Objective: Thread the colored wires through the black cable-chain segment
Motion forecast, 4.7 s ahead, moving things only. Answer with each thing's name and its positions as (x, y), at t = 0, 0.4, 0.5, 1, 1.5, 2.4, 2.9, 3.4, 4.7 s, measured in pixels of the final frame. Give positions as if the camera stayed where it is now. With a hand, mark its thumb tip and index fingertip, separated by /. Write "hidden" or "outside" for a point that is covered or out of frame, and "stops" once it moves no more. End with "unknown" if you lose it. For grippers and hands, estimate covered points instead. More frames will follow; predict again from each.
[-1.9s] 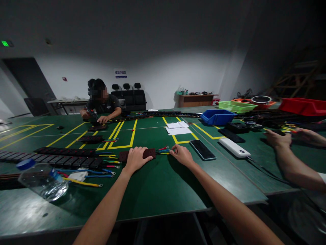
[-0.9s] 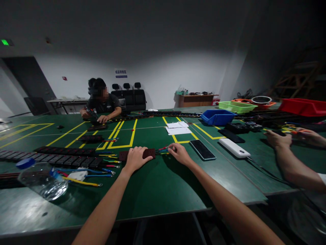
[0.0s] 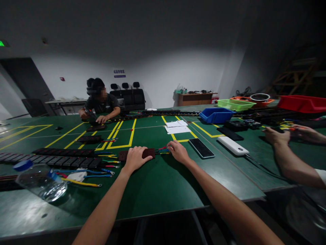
right hand: (169, 147)/(167, 148) (169, 151)/(172, 154) (168, 152)/(172, 155) (169, 150)/(172, 151) (169, 148)/(171, 153) (170, 151)/(173, 156) (170, 146)/(169, 150) (170, 150)/(172, 154) (170, 144)/(172, 152)

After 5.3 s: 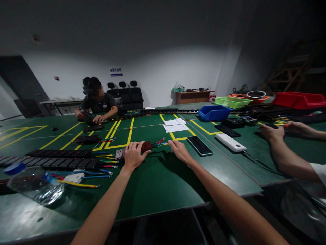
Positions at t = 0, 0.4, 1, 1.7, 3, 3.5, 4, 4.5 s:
left hand: (150, 150)/(143, 142) (150, 150)/(143, 141) (149, 150)/(143, 141) (150, 150)/(143, 141) (152, 152)/(146, 142) (153, 154)/(147, 143) stops
right hand: (169, 141)/(169, 148) (170, 140)/(169, 145) (168, 142)/(166, 142) (169, 142)/(167, 143) unknown

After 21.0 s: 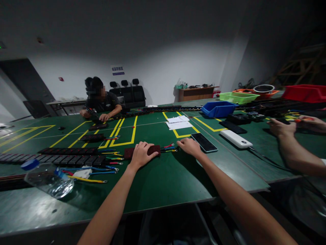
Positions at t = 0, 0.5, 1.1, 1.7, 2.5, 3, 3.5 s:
right hand: (178, 142)/(180, 147) (180, 143)/(182, 148) (183, 142)/(183, 146) (184, 142)/(184, 146) (173, 146)/(175, 149) (175, 142)/(174, 143) (176, 144)/(175, 145)

